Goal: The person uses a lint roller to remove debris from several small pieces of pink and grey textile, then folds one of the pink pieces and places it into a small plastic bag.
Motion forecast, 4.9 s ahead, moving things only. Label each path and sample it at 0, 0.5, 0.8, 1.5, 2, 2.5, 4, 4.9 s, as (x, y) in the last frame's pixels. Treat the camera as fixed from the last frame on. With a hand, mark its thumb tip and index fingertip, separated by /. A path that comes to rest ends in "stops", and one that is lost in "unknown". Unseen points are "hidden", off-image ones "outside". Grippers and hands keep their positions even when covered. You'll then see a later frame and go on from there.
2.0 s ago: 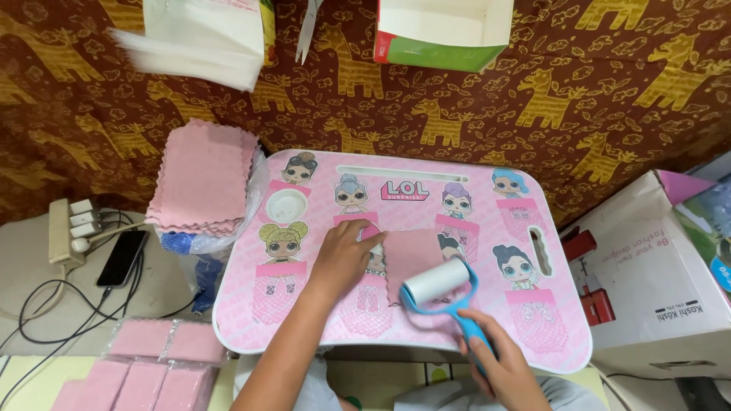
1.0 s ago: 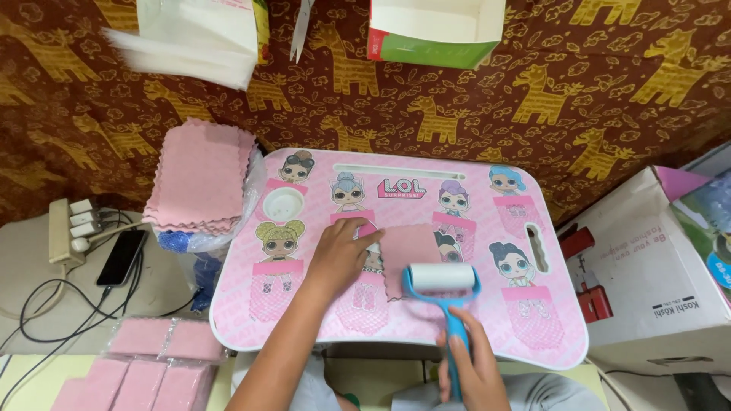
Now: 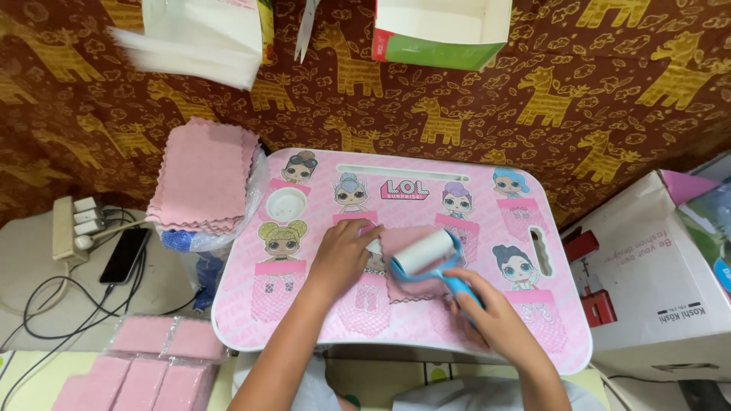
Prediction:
blue lint roller with white roll: (431, 264) (440, 280) (469, 311) (515, 251) (513, 251) (513, 253) (444, 315) (451, 314)
small pink scallop-edged cloth: (412, 272) (412, 272) (412, 272) (428, 275) (409, 278) (416, 269) (402, 268) (402, 268)
left hand: (361, 249)/(381, 229) (366, 252)/(387, 233) (366, 250)/(382, 230) (421, 264)/(449, 262) (415, 253)/(426, 250) (370, 268)/(382, 256) (366, 273)/(384, 248) (364, 275)/(381, 247)
right hand: (458, 291)/(442, 277) (467, 317)/(452, 298) (498, 361)/(487, 337) (521, 295)/(520, 269) (516, 296)/(517, 270) (516, 299)/(519, 272) (470, 367)/(458, 343) (475, 364)/(463, 343)

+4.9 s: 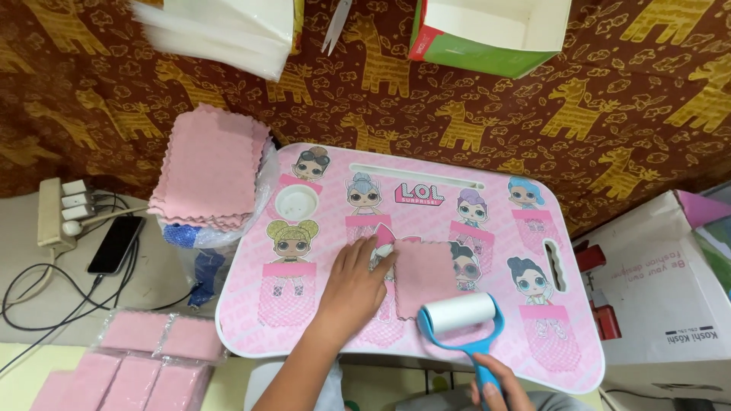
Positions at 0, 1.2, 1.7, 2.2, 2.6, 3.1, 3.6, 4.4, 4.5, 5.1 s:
blue lint roller with white roll: (463, 324) (456, 304) (440, 285) (433, 280) (445, 288) (433, 278) (467, 309) (425, 261) (439, 279) (444, 261)
left hand: (375, 280)/(393, 251) (376, 279)/(398, 254) (362, 278)/(393, 255) (367, 276)/(392, 257) (367, 275)/(394, 255) (372, 277)/(394, 254) (368, 277)/(394, 254) (371, 273)/(382, 237) (376, 275)/(394, 247) (378, 276)/(392, 251)
right hand: (487, 378)/(474, 355) (498, 339)/(476, 330) (483, 305)/(463, 303) (475, 301)/(453, 296) (486, 311)/(466, 308) (472, 303)/(450, 296) (507, 348)/(485, 337) (451, 290)/(432, 278) (468, 314)/(450, 302) (457, 296)/(447, 275)

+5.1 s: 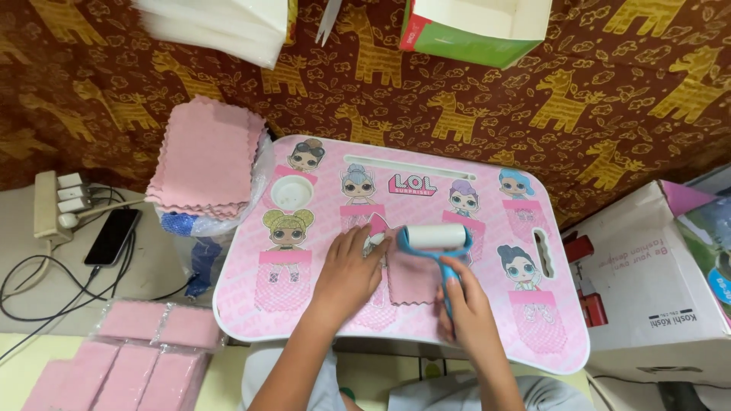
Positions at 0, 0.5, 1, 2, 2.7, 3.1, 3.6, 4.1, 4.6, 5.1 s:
blue lint roller with white roll: (437, 248) (462, 304) (415, 261) (412, 255) (411, 250) (433, 291) (413, 251) (481, 199) outside (475, 25)
left hand: (374, 263)/(388, 239) (378, 264)/(387, 238) (364, 264)/(384, 241) (354, 258)/(370, 220) (358, 260)/(374, 227) (371, 266)/(388, 237) (363, 262)/(372, 224) (383, 262)/(386, 235) stops
right hand: (451, 281)/(441, 261) (484, 350)/(473, 329) (444, 295)/(427, 284) (434, 288)/(419, 273) (432, 282)/(417, 266) (457, 334)/(441, 316) (433, 282)/(417, 267) (491, 268)/(490, 238) (587, 45)/(571, 24) (457, 109)/(405, 95)

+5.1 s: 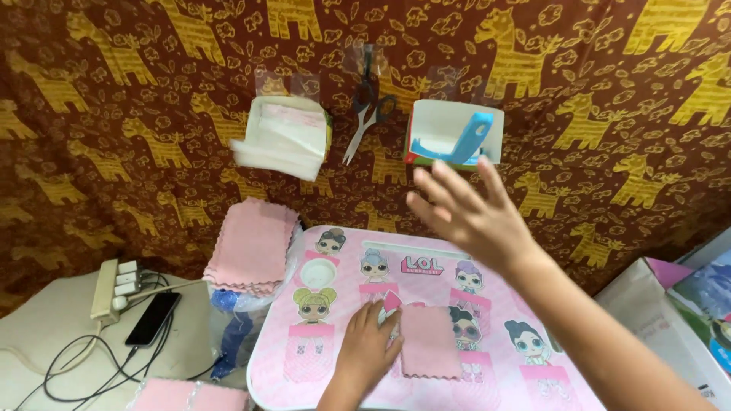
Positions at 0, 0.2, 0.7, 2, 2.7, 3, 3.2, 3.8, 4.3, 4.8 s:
blue lint roller with white roll: (459, 144) (459, 144) (459, 144) (459, 144) (459, 144) (459, 144) (459, 144) (459, 144) (452, 141) (540, 231)
small pink scallop-edged cloth: (429, 341) (429, 341) (430, 338) (435, 353) (433, 356) (435, 354) (431, 346) stops
left hand: (400, 336)/(399, 309) (402, 335)/(396, 305) (404, 323)/(397, 308) (408, 343)/(415, 337) (403, 369)/(406, 365) (401, 365)/(402, 360) (396, 346)/(408, 335) (412, 327)/(414, 321) (411, 326)/(408, 316) (413, 321)/(410, 317)
right hand: (448, 205)/(408, 197) (440, 305)/(423, 301) (445, 336)/(446, 307) (464, 358)/(454, 352) (461, 378)/(453, 374) (459, 387)/(453, 372) outside/(434, 377) (444, 275)/(413, 250) (487, 170)/(474, 150) (569, 311)/(579, 281)

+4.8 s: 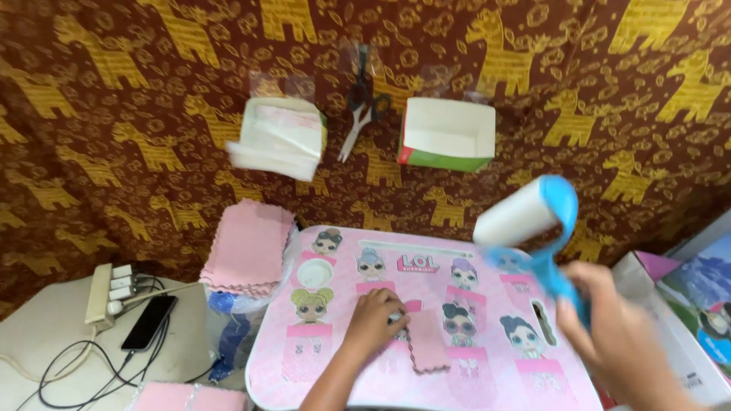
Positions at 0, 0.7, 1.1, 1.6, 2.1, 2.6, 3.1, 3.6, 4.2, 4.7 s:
blue lint roller with white roll: (532, 226) (429, 334) (451, 342) (424, 333) (453, 345) (425, 334) (433, 339) (453, 347) (440, 348) (441, 344)
right hand: (562, 303)/(571, 274) (470, 350)/(451, 338) (494, 347)/(473, 342) (467, 335)/(444, 322) (501, 354)/(477, 341) (471, 338)/(448, 327) (477, 340)/(457, 335) (497, 352)/(478, 348) (476, 381)/(462, 360) (467, 382)/(461, 357)

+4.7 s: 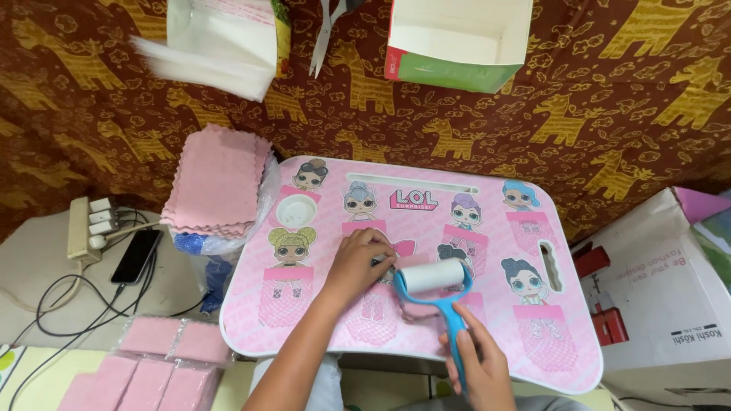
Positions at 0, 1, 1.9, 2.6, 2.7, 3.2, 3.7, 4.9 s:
blue lint roller with white roll: (436, 288) (415, 273) (438, 282) (444, 299) (456, 315) (508, 260) stops
small pink scallop-edged cloth: (421, 292) (421, 292) (421, 292) (421, 292) (421, 292) (424, 289) (422, 296) (428, 277)
left hand: (395, 260)/(395, 262) (391, 263)/(390, 259) (392, 263)/(391, 260) (394, 260)/(395, 259) (395, 260)/(396, 260) (410, 268)/(425, 259) (406, 286)/(425, 280) (387, 276)/(405, 269)
right hand: (460, 333)/(456, 305) (460, 280)/(439, 269) (485, 293)/(465, 279) (484, 334)/(470, 313) (496, 356)/(485, 333) (528, 308)/(525, 284) stops

